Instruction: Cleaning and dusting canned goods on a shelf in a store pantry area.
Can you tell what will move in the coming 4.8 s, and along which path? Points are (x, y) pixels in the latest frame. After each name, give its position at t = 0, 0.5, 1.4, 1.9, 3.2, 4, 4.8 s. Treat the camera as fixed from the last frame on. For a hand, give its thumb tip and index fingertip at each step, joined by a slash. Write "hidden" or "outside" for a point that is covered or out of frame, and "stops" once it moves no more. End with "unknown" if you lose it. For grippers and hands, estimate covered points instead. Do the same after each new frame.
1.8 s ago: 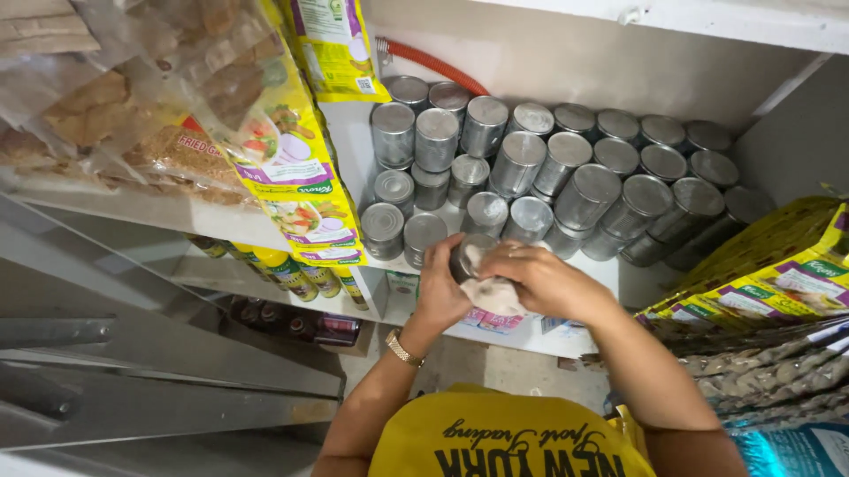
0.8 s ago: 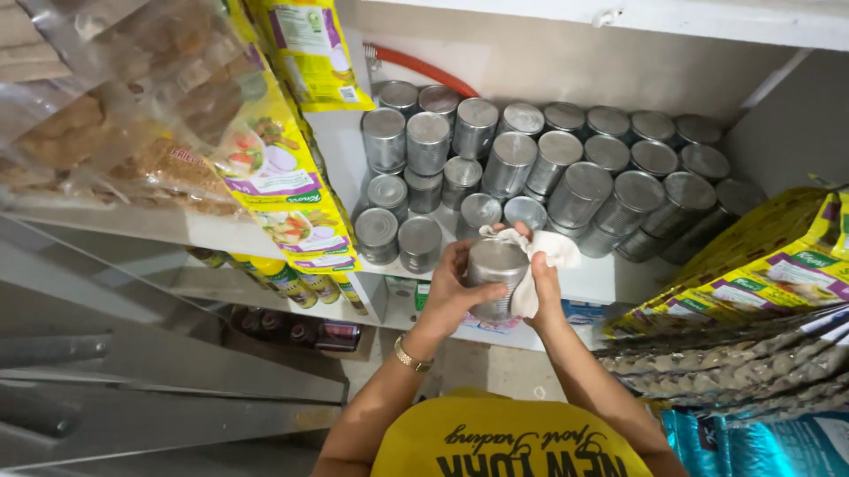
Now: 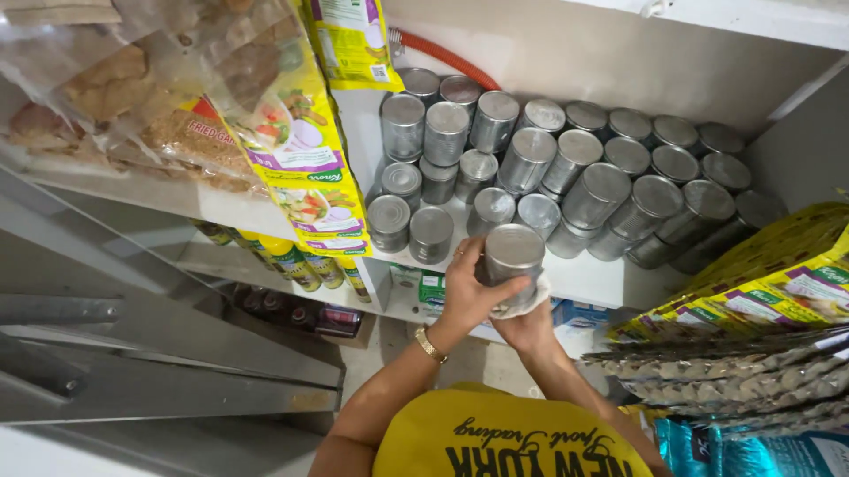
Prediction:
white cleaning cloth: (525, 299) (516, 307) (445, 288) (446, 284) (432, 289) (437, 289) (457, 281)
silver tin can: (513, 258) (495, 253) (462, 183) (452, 181) (443, 203) stops
silver tin can: (430, 235) (430, 235) (430, 235) (430, 235) (430, 235) (441, 240) (467, 235)
left hand: (522, 281)/(496, 239) (513, 274)/(470, 221) (474, 196)/(441, 160) (467, 193)/(431, 166) (437, 169)/(409, 142) (425, 191)/(404, 159) (457, 157)/(430, 105)
right hand: (530, 259)/(498, 250) (527, 262)/(507, 262) (459, 258)/(433, 268) (457, 254)/(428, 262) (446, 258)/(423, 266) (442, 257)/(429, 264) (470, 253)/(451, 260)

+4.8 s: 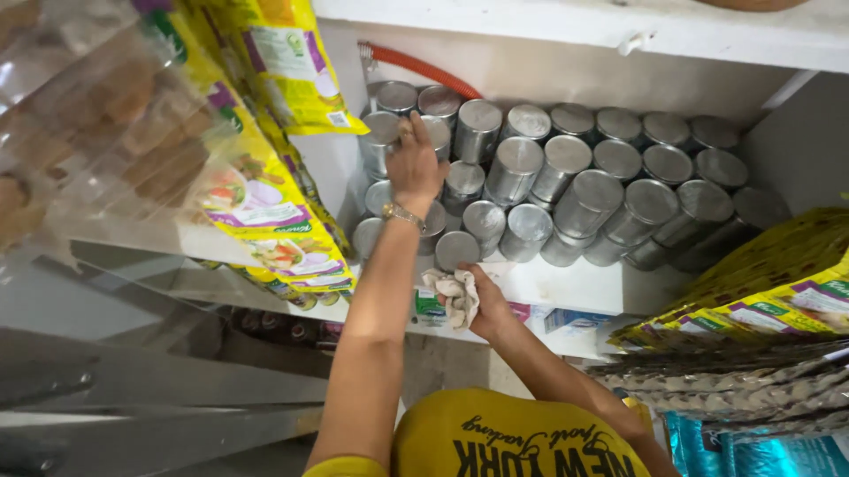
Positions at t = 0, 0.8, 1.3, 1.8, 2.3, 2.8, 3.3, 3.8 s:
white cleaning cloth: (454, 294) (464, 313) (623, 270) (577, 253) (564, 272) (570, 274) (593, 230) (594, 249)
silver tin can: (432, 136) (440, 150) (497, 172) (558, 259) (551, 254) (540, 256) (535, 246) (551, 266)
left hand: (444, 165)/(411, 113) (461, 170)/(405, 133) (507, 204)/(470, 149) (569, 281)/(555, 221) (551, 287)/(543, 222) (548, 286)/(534, 222) (547, 279)/(516, 218) (560, 293)/(537, 232)
right hand: (465, 264)/(446, 272) (482, 270)/(461, 288) (604, 272)/(617, 254) (583, 263)/(582, 249) (581, 280)/(575, 269) (582, 274)/(569, 262) (610, 253)/(601, 235) (596, 250)/(572, 242)

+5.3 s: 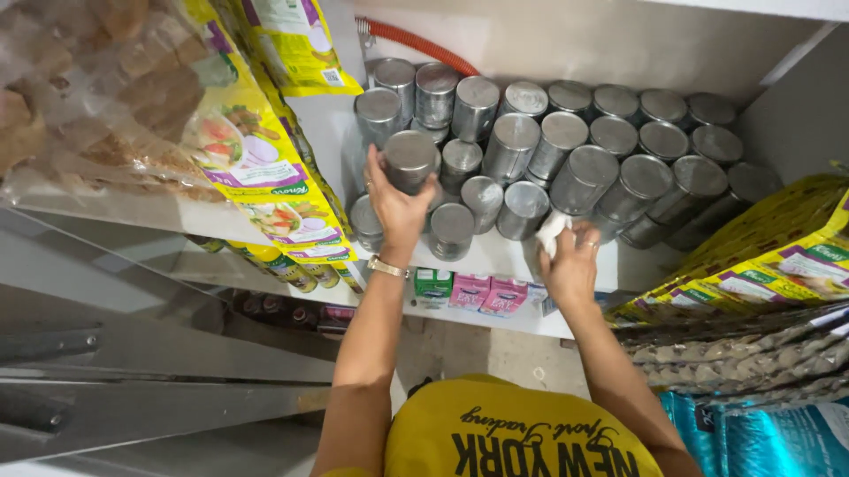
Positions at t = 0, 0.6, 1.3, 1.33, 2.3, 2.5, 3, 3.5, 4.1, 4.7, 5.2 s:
white cleaning cloth: (552, 232) (531, 240) (547, 232) (548, 232) (590, 216) (567, 270) (588, 233) (537, 213) (507, 231) (555, 219) (565, 231)
silver tin can: (379, 115) (379, 115) (369, 104) (370, 103) (557, 173) (558, 228) (523, 236) (518, 244) (513, 259) (490, 233) (521, 256)
left hand: (435, 177)/(375, 142) (441, 160)/(374, 125) (393, 101)/(378, 90) (393, 101)/(378, 90) (561, 207)/(548, 124) (565, 266)/(552, 179) (539, 269)/(506, 205) (526, 272)/(504, 211) (527, 287)/(511, 228) (515, 267)/(483, 214) (529, 277)/(504, 227)
right hand: (543, 247)/(557, 227) (538, 264)/(548, 230) (555, 257)/(563, 227) (556, 256)/(564, 227) (623, 208)/(576, 192) (598, 222)/(553, 209) (605, 221)/(577, 222) (540, 240)/(537, 227) (527, 250)/(522, 238) (553, 247)/(547, 230) (571, 244)/(546, 229)

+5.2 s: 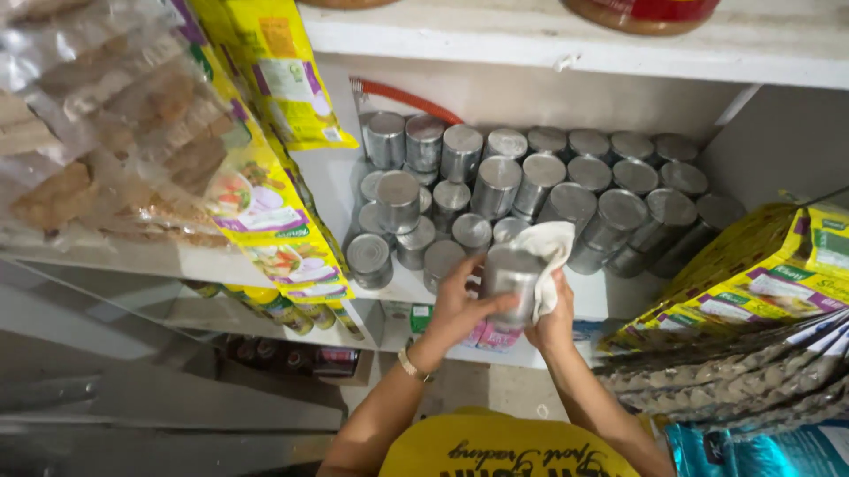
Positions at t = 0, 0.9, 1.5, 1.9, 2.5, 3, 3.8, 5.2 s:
white cleaning cloth: (548, 258) (511, 331) (547, 261) (529, 271) (523, 263) stops
silver tin can: (398, 201) (398, 201) (398, 201) (398, 201) (399, 195) (374, 177) (373, 160) (373, 160)
silver tin can: (509, 284) (505, 283) (431, 302) (400, 302) (395, 267) (377, 219) (365, 196) (366, 199)
silver tin can: (385, 139) (385, 139) (385, 139) (385, 139) (385, 139) (385, 139) (394, 132) (436, 121)
left hand: (516, 304)/(492, 256) (521, 313)/(482, 251) (464, 333)/(422, 280) (442, 335)/(403, 283) (442, 300)/(393, 258) (418, 243)/(359, 231) (416, 239)/(387, 221) (414, 252)/(406, 230)
right hand: (557, 271)/(533, 258) (522, 280)/(495, 276) (533, 279)/(556, 266) (530, 289)/(539, 273) (412, 219)/(402, 172) (387, 201)/(373, 148) (415, 140)/(384, 116) (464, 135)/(446, 94)

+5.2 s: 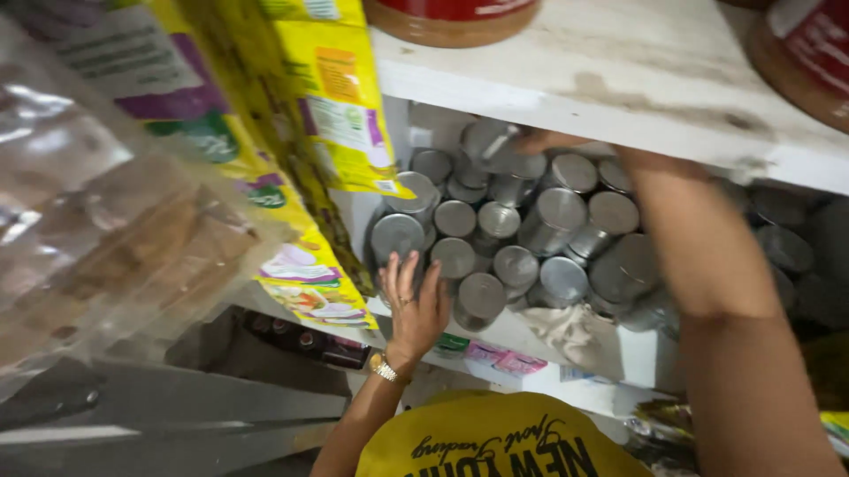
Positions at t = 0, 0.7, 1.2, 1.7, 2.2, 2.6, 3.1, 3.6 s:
silver tin can: (494, 146) (629, 171) (674, 190) stops
silver tin can: (480, 156) (480, 156) (480, 156) (475, 168) (474, 175) (534, 154) (612, 172) (619, 171)
left hand: (441, 284)/(436, 262) (440, 280)/(435, 259) (436, 283)/(427, 262) (439, 305)/(433, 284) (428, 304)/(421, 283) (424, 297)/(417, 280) (428, 296)/(422, 277) (430, 299)/(425, 279)
right hand: (518, 156)/(506, 106) (568, 174)/(567, 126) (549, 148)/(549, 89) (486, 168)/(460, 143) (474, 158)/(467, 146) (503, 180)/(490, 155) (497, 184)/(492, 163) (464, 186)/(465, 172)

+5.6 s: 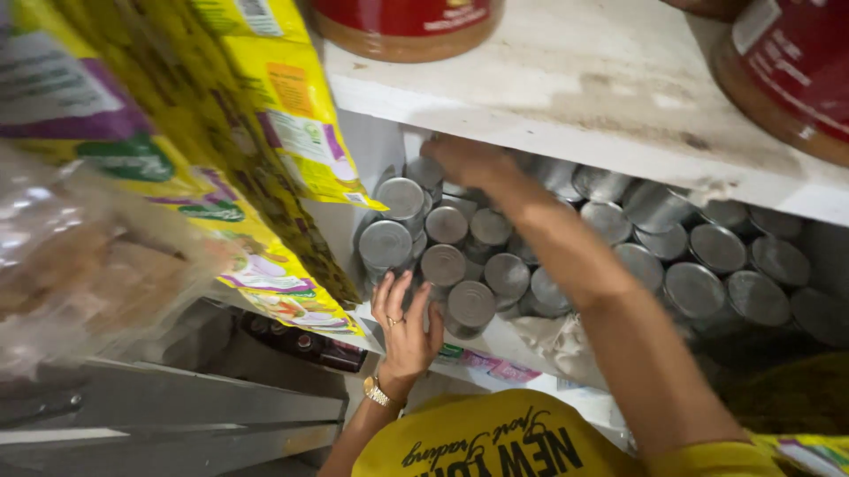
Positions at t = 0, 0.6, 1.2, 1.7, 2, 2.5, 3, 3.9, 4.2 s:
white cleaning cloth: (557, 342) (557, 342) (557, 342) (557, 342) (555, 326) (579, 330) (556, 372) (533, 360) (591, 361)
silver tin can: (424, 172) (429, 173) (445, 182) (483, 359) (495, 383) (536, 398) (544, 401) (546, 423) (536, 405)
left hand: (431, 305)/(427, 284) (427, 306)/(426, 284) (441, 296)/(428, 268) (494, 355)/(474, 282) (502, 379)/(476, 311) (533, 391)/(501, 323) (542, 390)/(514, 324) (540, 392)/(513, 326) (532, 388)/(494, 319)
right hand: (444, 166)/(428, 145) (448, 191)/(427, 161) (479, 208)/(451, 141) (500, 359)/(470, 289) (539, 325)/(543, 305) (577, 340)/(575, 320) (553, 376)/(546, 356) (555, 360)/(547, 344) (579, 373)/(566, 358)

